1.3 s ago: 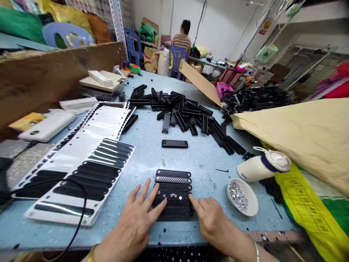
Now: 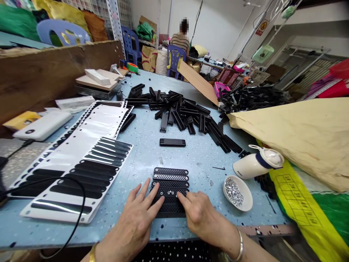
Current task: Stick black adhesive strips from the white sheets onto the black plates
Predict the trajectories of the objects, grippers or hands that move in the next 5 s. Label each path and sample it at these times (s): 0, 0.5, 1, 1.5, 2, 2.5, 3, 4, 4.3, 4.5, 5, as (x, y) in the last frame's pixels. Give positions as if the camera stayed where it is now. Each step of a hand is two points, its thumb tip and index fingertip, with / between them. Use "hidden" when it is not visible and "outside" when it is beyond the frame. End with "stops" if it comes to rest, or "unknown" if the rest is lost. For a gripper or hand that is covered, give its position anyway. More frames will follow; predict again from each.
left hand: (143, 215)/(166, 199) (140, 216)/(163, 200) (141, 214)/(162, 199) (132, 218)/(156, 200) (128, 230)/(152, 200) (122, 231)/(150, 202) (155, 195)/(163, 194) (146, 215)/(161, 203) (141, 222)/(160, 208) (140, 222)/(158, 208) (142, 218)/(158, 207)
right hand: (192, 210)/(176, 196) (193, 219)/(176, 200) (205, 219)/(187, 199) (204, 221)/(186, 201) (203, 222)/(186, 201) (203, 220)/(186, 201) (176, 194)/(174, 198) (185, 219)/(177, 208) (193, 226)/(178, 208) (200, 226)/(185, 207) (202, 216)/(186, 208)

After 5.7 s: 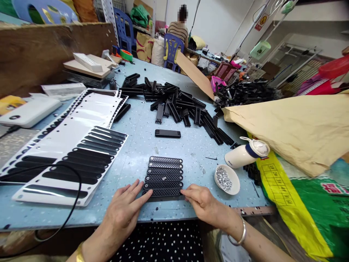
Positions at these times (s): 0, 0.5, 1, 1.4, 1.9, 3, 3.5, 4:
white backing sheet with black strips: (76, 166) (76, 166) (76, 166) (76, 166) (76, 166) (76, 166) (76, 166) (86, 170)
left hand: (136, 200)/(151, 191) (136, 200)/(152, 190) (122, 208)/(146, 195) (126, 219)/(147, 197) (127, 207)/(149, 193) (143, 193)/(147, 178) unknown
right hand: (190, 197)/(178, 195) (195, 205)/(179, 195) (199, 208)/(178, 196) (197, 209)/(179, 195) (189, 204)/(178, 200) (215, 173)/(210, 175) (211, 182)/(204, 178) (189, 194)/(179, 189)

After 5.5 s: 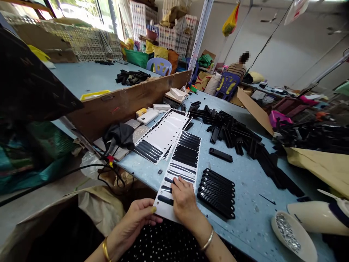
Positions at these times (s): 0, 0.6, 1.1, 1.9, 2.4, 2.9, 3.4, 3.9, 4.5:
white backing sheet with black strips: (181, 172) (182, 168) (181, 165) (176, 165) stops
black adhesive strip: (170, 202) (172, 199) (174, 181) (196, 211) (204, 215) (221, 213) (235, 211) (228, 212) (214, 199)
left hand: (161, 205)/(163, 208) (168, 198)/(169, 200) (165, 190)/(166, 189) (178, 198)/(174, 197) (201, 199)/(195, 206) (198, 200)/(199, 191) (201, 196)/(202, 193) stops
right hand: (176, 193)/(169, 186) (169, 199)/(165, 195) (175, 175)/(171, 184) (194, 209)/(189, 201) unknown

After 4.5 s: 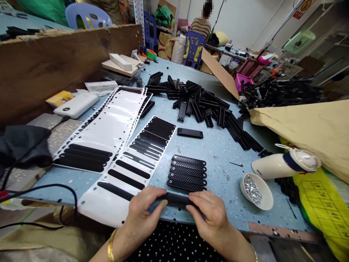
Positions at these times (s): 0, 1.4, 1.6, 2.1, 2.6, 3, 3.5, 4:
black perforated plate: (179, 200) (183, 202) (183, 201) (183, 200) (185, 200) (181, 196) (188, 196) (184, 196)
black adhesive strip: (180, 199) (184, 199) (185, 198) (186, 197) (188, 198) (185, 195) (194, 196) (188, 195)
thin black pick tool: (236, 164) (236, 164) (236, 164) (236, 164) (236, 164) (233, 161) (223, 168) (206, 205)
left hand: (164, 198)/(168, 193) (164, 200)/(175, 196) (165, 199)/(176, 197) (166, 200)/(177, 197) (166, 200)/(175, 196) (172, 202)/(175, 193) (195, 203)/(203, 201) (196, 203)/(203, 196)
right hand: (191, 204)/(186, 201) (198, 205)/(194, 199) (200, 205)/(197, 202) (203, 204)/(196, 202) (207, 208)/(205, 198) (237, 164)/(236, 164) (231, 174)/(228, 174) (223, 214)/(220, 223)

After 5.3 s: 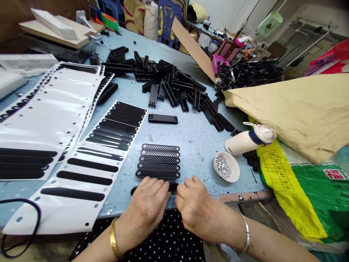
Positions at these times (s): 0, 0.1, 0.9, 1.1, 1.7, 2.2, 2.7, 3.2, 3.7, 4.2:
thin black pick tool: (176, 191) (176, 191) (180, 192) (178, 192) (196, 165) (198, 168) stops
left hand: (166, 194)/(173, 186) (166, 193)/(173, 186) (166, 193)/(174, 188) (166, 192)/(175, 185) (167, 190)/(175, 185) (154, 197)/(163, 191) (143, 192)/(151, 191) stops
right hand: (188, 207)/(183, 212) (187, 210)/(181, 213) (184, 199)/(179, 207) (181, 198)/(175, 197) (197, 177)/(192, 176) (179, 185)/(180, 192) (177, 193)/(179, 201) (180, 185)/(182, 192) (180, 185)/(182, 193) (183, 175)/(180, 183)

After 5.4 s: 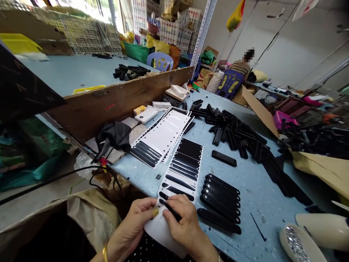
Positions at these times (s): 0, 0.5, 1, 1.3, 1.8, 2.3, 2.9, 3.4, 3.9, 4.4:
white backing sheet with black strips: (180, 183) (177, 179) (187, 168) stops
black perforated plate: (220, 210) (220, 210) (220, 210) (220, 210) (220, 210) (224, 197) (229, 197) (227, 197) (223, 200) (218, 199)
black adhesive strip: (171, 209) (190, 195) (252, 220) (249, 219) (252, 220) (250, 227) (232, 204) (229, 198) (225, 199) (219, 196)
left hand: (164, 211)/(167, 208) (157, 198)/(155, 195) unknown
right hand: (167, 210)/(163, 203) (196, 179)/(195, 178) (249, 221)/(245, 214) (245, 221)/(240, 214) (245, 217)/(240, 212) (242, 225)/(238, 219) (232, 210)/(229, 200) (239, 209)/(235, 203) (235, 209)/(230, 202) (230, 206)/(225, 201)

